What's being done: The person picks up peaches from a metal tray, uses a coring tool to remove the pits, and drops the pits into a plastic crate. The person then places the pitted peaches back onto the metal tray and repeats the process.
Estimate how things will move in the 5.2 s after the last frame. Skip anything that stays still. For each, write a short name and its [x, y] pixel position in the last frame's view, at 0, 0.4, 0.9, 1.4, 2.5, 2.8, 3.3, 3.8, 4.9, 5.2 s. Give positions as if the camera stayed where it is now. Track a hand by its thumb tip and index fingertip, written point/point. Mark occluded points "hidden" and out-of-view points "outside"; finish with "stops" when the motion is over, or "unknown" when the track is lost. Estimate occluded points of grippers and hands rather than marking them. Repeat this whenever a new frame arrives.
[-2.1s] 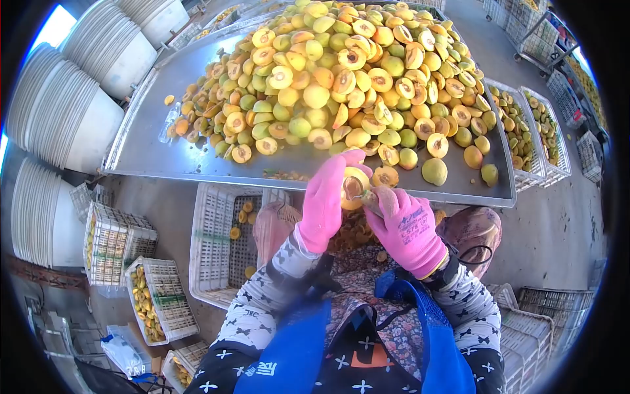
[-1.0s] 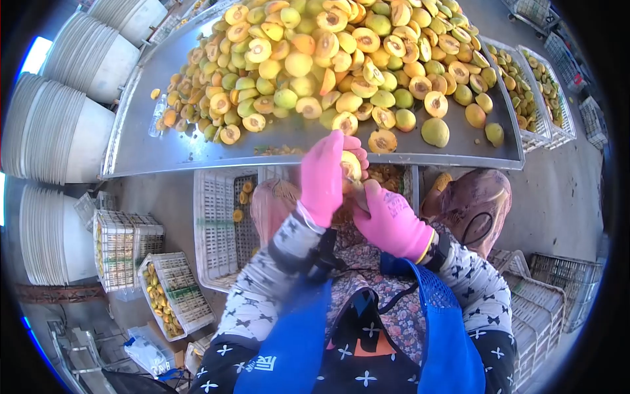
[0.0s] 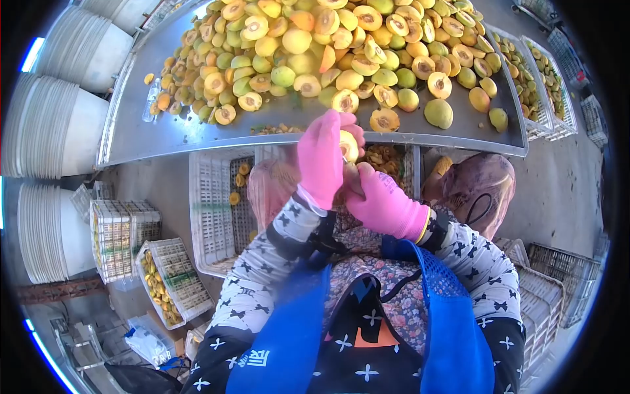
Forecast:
metal coring tool: [351, 176] [353, 174] [369, 209] [406, 173] [363, 160] [356, 169] [357, 181] [389, 185] [352, 169] [353, 172]
yellow peach half: [346, 148] [347, 147] [223, 203] hidden hidden hidden hidden hidden hidden hidden
yellow peach half: [250, 101] [250, 101] [250, 101] [265, 101] [347, 140] [342, 141] [340, 151] [239, 199] hidden hidden
yellow-green peach half: hidden hidden hidden hidden [260, 119] [260, 119] [260, 119] [260, 119] [315, 153] [329, 166]
left hand: [331, 114]/[349, 118] [338, 112]/[361, 120] [234, 159]/[240, 152] [265, 97]/[259, 100] [339, 127]/[344, 117] [323, 118]/[343, 116] [319, 106]/[353, 129] [226, 138]/[241, 142] [292, 139]/[317, 122] [318, 151]/[336, 136]
right hand: [345, 197]/[352, 183] [346, 200]/[345, 201] [374, 224]/[380, 213] [405, 184]/[408, 171] [361, 175]/[371, 163] [351, 189]/[359, 182] [352, 208]/[354, 208] [392, 201]/[399, 189] [351, 186]/[355, 162] [355, 187]/[361, 167]

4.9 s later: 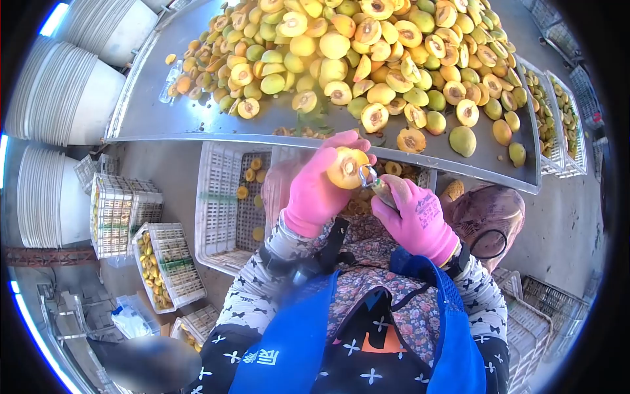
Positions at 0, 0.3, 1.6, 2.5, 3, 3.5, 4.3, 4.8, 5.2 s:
metal coring tool: [380, 188] [379, 190] [381, 194] [371, 213] [367, 216] [374, 225] [407, 230] [413, 218] [441, 197]
yellow-green peach half: [348, 167] [359, 182] [363, 183] [370, 193] [372, 193] [373, 202] hidden hidden [388, 217]
yellow peach half: [393, 169] [393, 169] [393, 169] [393, 169] [393, 169] [393, 169] hidden hidden [412, 204]
left hand: [326, 149]/[351, 134] [351, 166]/[369, 152] [351, 163]/[369, 148] [357, 158]/[380, 169] [358, 158]/[380, 174] [370, 165]/[385, 192] [380, 168]/[380, 163] [374, 172]/[373, 168] [410, 204]/[415, 197]
right hand: [376, 205]/[384, 181] [378, 206]/[388, 187] [384, 208]/[390, 189] [369, 224]/[378, 210] [362, 230]/[371, 220] [368, 253]/[369, 248] [418, 238]/[420, 234] [422, 226]/[426, 221] [427, 211]/[435, 194]

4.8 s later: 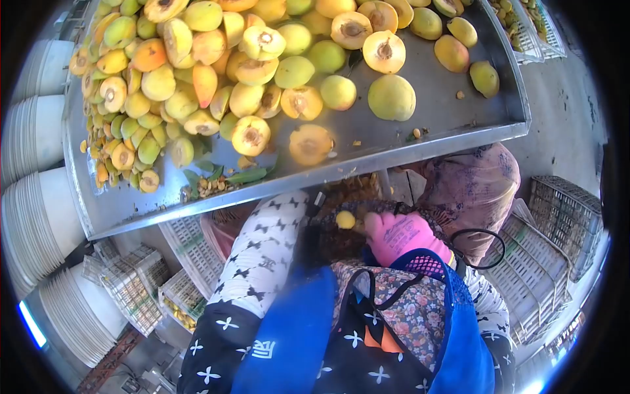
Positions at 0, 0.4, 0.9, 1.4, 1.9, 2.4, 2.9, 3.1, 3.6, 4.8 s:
metal coring tool: [359, 228] [370, 232] [329, 271] [317, 276] [342, 252] [324, 283] [340, 294] [338, 301] [336, 267] [290, 260]
yellow-green peach half: hidden [318, 258] [303, 280] [283, 305] [270, 289] hidden hidden hidden hidden hidden
yellow peach half: hidden [343, 231] [323, 252] [297, 278] [263, 259] [293, 288] [309, 300] [309, 300] [186, 291] hidden
large yellow peach half: [251, 135] [251, 135] [251, 135] [251, 135] [251, 135] [251, 135] [251, 135] [251, 135] [251, 135] [228, 291]
left hand: [308, 158]/[307, 150] [337, 241]/[346, 219] [310, 273]/[300, 253] [316, 312]/[267, 264] [267, 284]/[257, 234] [298, 316]/[290, 261] [314, 323]/[313, 275] [316, 323]/[310, 276] [208, 294]/[175, 272] [211, 312]/[188, 265]
right hand: [374, 234]/[378, 223] [354, 260]/[363, 224] [309, 293]/[316, 267] [304, 292]/[298, 275] [340, 265]/[343, 248] [325, 298]/[330, 282] [346, 308]/[347, 290] [340, 322]/[337, 311] [335, 290]/[341, 272] [276, 285]/[282, 264]

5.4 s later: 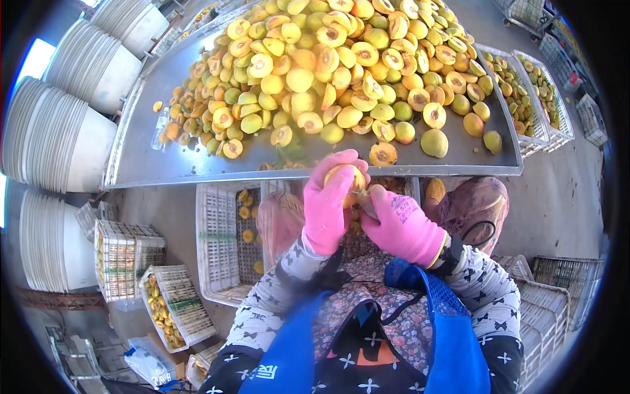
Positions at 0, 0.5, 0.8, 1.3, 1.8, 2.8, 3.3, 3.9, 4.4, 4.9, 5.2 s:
metal coring tool: [365, 202] [365, 204] [360, 201] [368, 200] [372, 198] [355, 214] [350, 215] [362, 229] [365, 239] [377, 227] [389, 200]
large yellow peach half: [345, 184] [354, 185] [356, 177] [353, 187] [350, 178] [347, 190] [345, 191] [348, 211] [334, 201] hidden hidden
left hand: [346, 171]/[351, 154] [337, 155]/[358, 157] [347, 163]/[352, 154] [347, 163]/[361, 165] [324, 169]/[343, 142] [343, 177]/[345, 168] [332, 168]/[349, 175] [343, 183]/[358, 190] [321, 178]/[331, 180] [279, 130]/[259, 128] [290, 136]/[289, 128]
right hand: [364, 216]/[372, 204] [361, 219]/[371, 208] [355, 220]/[362, 211] [370, 213]/[373, 196] [366, 215]/[377, 197] [351, 229]/[358, 214] [348, 232]/[353, 219] [361, 244]/[365, 232] [365, 252]/[370, 238] [374, 238]/[380, 222] [374, 217]/[380, 200]

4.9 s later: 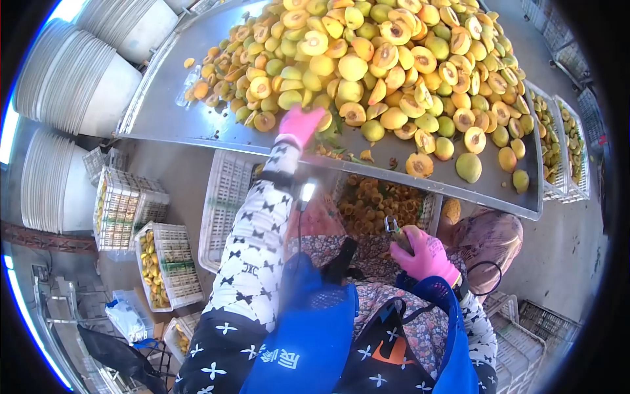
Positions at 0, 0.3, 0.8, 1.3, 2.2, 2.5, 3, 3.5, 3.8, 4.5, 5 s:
metal coring tool: [400, 237] [421, 215] [421, 198] [405, 220] [384, 227] [380, 226] [390, 238] [400, 244] [415, 219] [397, 206] [401, 220]
yellow peach half: [321, 120] [329, 128] [387, 207] [374, 196] [375, 213] [384, 203] [388, 216] [369, 202] hidden hidden hidden
yellow peach half: hidden hidden [326, 114] [326, 114] [326, 114] [326, 114] [326, 114] [326, 114] [326, 114] [353, 168] [392, 208]
left hand: [319, 113]/[297, 106] [336, 125]/[334, 116] [397, 209]/[397, 192] [370, 183]/[376, 171] [378, 184]/[389, 189] [381, 174]/[397, 187] [399, 184]/[404, 204] [371, 172]/[386, 195] [291, 156]/[286, 143] [334, 153]/[350, 133] [390, 186]/[397, 174]
right hand: [394, 248]/[404, 233] [402, 228]/[412, 212] [403, 213]/[412, 205] [397, 233]/[412, 218] [381, 241]/[391, 226] [374, 240]/[381, 230] [380, 260]/[380, 261] [395, 264]/[396, 261] [413, 233]/[421, 223] [393, 226]/[400, 200] [391, 235]/[407, 225]

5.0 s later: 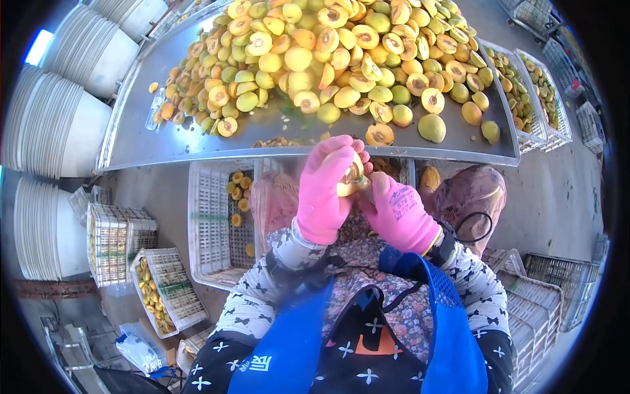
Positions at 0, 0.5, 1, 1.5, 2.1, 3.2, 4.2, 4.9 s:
metal coring tool: [365, 187] [352, 198] [356, 203] [366, 212] [373, 209] [407, 159] [374, 179] [368, 185]
yellow peach half: [348, 173] [344, 170] [352, 176] [364, 184] hidden hidden hidden hidden
yellow peach half: [227, 126] [227, 126] [227, 126] [227, 126] [227, 126] [363, 155] [349, 163] [355, 171]
left hand: [339, 151]/[346, 140] [325, 138]/[349, 147] [338, 140]/[359, 158] [363, 144]/[380, 172] [215, 133]/[207, 130] [378, 158]/[381, 127] [335, 136]/[360, 134] [358, 153]/[367, 149]
right hand: [358, 204]/[372, 190] [346, 216]/[353, 206] [352, 214]/[357, 204] [361, 237]/[365, 240] [375, 220]/[379, 205] [383, 175]/[397, 150] [368, 196]/[382, 177] [368, 205]/[375, 191]

